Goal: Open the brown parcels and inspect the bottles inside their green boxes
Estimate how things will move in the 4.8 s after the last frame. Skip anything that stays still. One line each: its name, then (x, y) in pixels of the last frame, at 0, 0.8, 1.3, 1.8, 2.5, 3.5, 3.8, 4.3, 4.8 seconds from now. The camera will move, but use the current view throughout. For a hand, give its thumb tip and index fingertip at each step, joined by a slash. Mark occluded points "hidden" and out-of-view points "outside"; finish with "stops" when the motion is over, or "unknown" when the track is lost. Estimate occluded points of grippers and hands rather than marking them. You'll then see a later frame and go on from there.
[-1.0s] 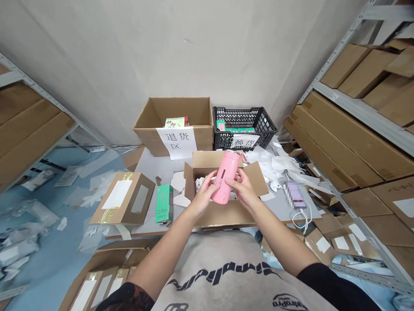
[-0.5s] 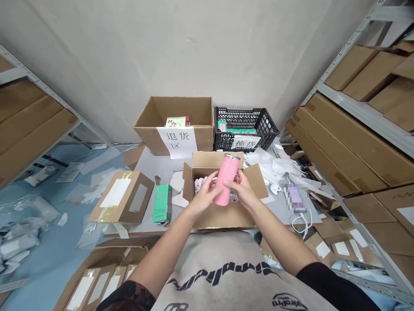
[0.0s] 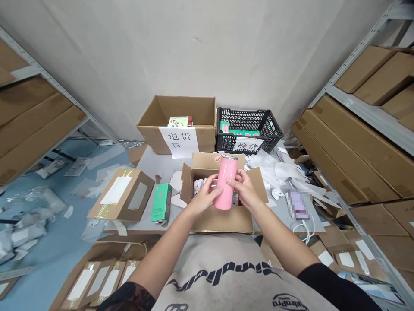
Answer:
pink bottle: (226, 183) (225, 184) (221, 183) (220, 187) (223, 188) (229, 182) (221, 183) (190, 183) (169, 178)
green bottle box: (161, 202) (161, 202) (161, 202) (161, 202) (161, 202) (161, 202) (159, 202) (159, 205) (146, 199)
left hand: (224, 190)/(223, 178) (226, 191)/(222, 176) (222, 190)/(220, 179) (221, 193)/(220, 179) (225, 195)/(219, 181) (199, 192)/(202, 185) (162, 203)/(154, 199) (148, 212)/(157, 203) (139, 211)/(147, 193)
right hand: (228, 181)/(232, 174) (228, 181)/(227, 175) (226, 185)/(227, 174) (225, 191)/(227, 174) (222, 190)/(224, 174) (235, 170)/(228, 174) (222, 181)/(227, 172) (194, 177)/(196, 174) (170, 181)/(178, 169)

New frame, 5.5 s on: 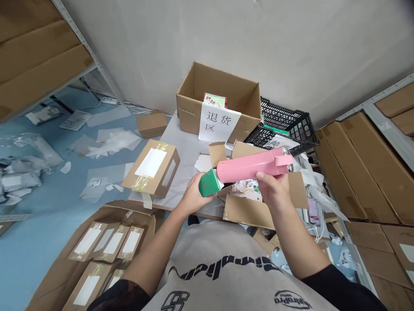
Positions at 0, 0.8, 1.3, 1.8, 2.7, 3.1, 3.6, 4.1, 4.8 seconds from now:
pink bottle: (254, 166) (245, 168) (238, 170) (236, 175) (237, 179) (240, 176) (244, 173) (240, 180) hidden
green bottle box: (210, 181) (206, 183) (206, 186) (206, 186) (215, 187) (220, 183) (228, 185) (227, 189) (222, 183)
left hand: (214, 194)/(208, 174) (208, 197)/(202, 176) (209, 200)/(203, 180) (207, 198)/(201, 182) (209, 195)/(203, 178) (212, 193)/(205, 175) (222, 194)/(217, 174) (221, 196)/(220, 180) (225, 198)/(216, 181)
right hand: (255, 173)/(266, 157) (246, 174)/(255, 159) (241, 177)/(265, 146) (253, 173)/(258, 153) (243, 176)/(237, 168) (241, 174)/(236, 172) (236, 180)/(247, 155) (248, 168)/(252, 143) (236, 182)/(225, 173)

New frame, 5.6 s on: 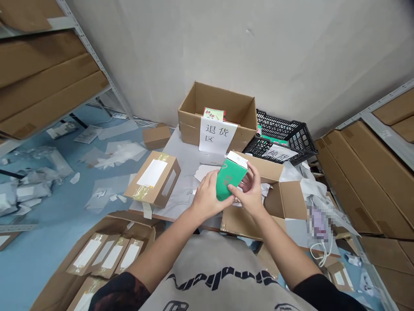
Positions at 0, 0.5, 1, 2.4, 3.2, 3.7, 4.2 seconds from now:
green bottle box: (230, 176) (257, 166) (292, 146) (268, 134) stops
open cardboard box with crumpled paper: (261, 197) (261, 197) (261, 197) (261, 197) (256, 192) (264, 187) (370, 156)
left hand: (230, 194)/(223, 172) (252, 184)/(251, 167) (292, 147)/(284, 141) (268, 138)/(268, 132) unknown
right hand: (231, 187)/(248, 163) (261, 179)/(266, 170) (299, 154)/(298, 145) (300, 150)/(296, 139) (281, 214)/(281, 207) (284, 202)/(278, 199) (387, 181)/(398, 182)

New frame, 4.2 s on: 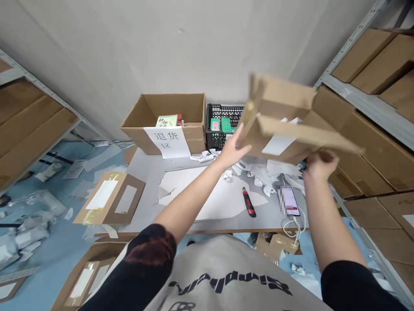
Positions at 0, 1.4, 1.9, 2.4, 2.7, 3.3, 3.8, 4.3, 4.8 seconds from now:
taped brown parcel with white labels: (111, 199) (113, 200) (160, 187) (209, 182) (210, 182) (207, 185) (207, 189) (208, 178) (209, 191)
left hand: (248, 149)/(240, 128) (97, 207)/(100, 203) (144, 200)/(148, 189) (203, 197)/(198, 184) (203, 195)/(199, 186) (205, 206)/(204, 206) (192, 187)/(189, 186) (187, 185)/(185, 185) (190, 192)/(188, 187)
right hand: (321, 145)/(332, 143) (130, 219)/(136, 212) (160, 204)/(169, 191) (213, 194)/(219, 187) (216, 194)/(221, 190) (224, 181)/(226, 175) (220, 191)/(225, 183) (226, 181)/(228, 182) (228, 182)/(228, 183)

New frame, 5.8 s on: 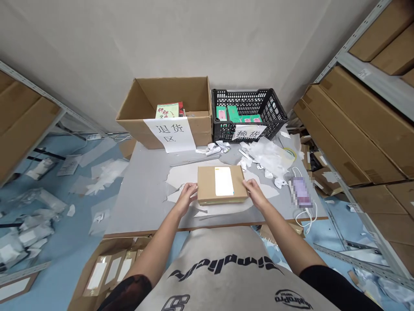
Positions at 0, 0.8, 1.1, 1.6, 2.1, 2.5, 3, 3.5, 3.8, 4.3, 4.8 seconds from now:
left hand: (197, 186)/(197, 187) (202, 185)/(197, 182) (204, 193)/(200, 181) (205, 189)/(202, 182) (205, 193)/(200, 184) (203, 189)/(200, 189) (199, 189)/(198, 192) (205, 195)/(200, 195) (210, 186)/(213, 186) (198, 174)/(202, 180) (208, 179)/(209, 174)
right hand: (245, 182)/(244, 183) (239, 183)/(244, 177) (240, 187)/(240, 182) (242, 183)/(241, 184) (243, 179)/(241, 181) (238, 187)/(239, 185) (252, 180)/(248, 185) (241, 181)/(245, 172) (233, 177)/(235, 174) (238, 167)/(236, 174) (234, 176)/(232, 173)

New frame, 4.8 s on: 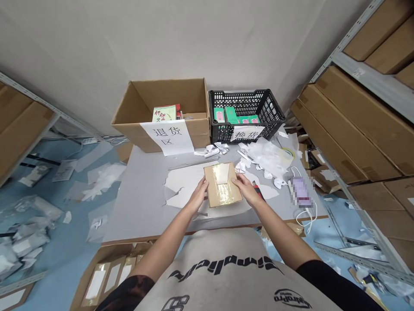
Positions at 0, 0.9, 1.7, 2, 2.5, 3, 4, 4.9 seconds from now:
red and black utility knife: (257, 190) (257, 190) (257, 190) (257, 190) (257, 190) (257, 190) (271, 190) (151, 217)
left hand: (207, 182)/(208, 176) (214, 189)/(209, 179) (208, 188)/(208, 191) (215, 194)/(209, 188) (203, 181)/(196, 173) (206, 196)/(196, 190) (213, 191)/(210, 177) (203, 194)/(201, 185)
right hand: (234, 178)/(232, 175) (235, 174)/(233, 176) (236, 182)/(236, 182) (231, 190)/(231, 183) (245, 193)/(250, 197) (237, 187)/(239, 177) (258, 203)/(260, 197) (219, 191)/(217, 189)

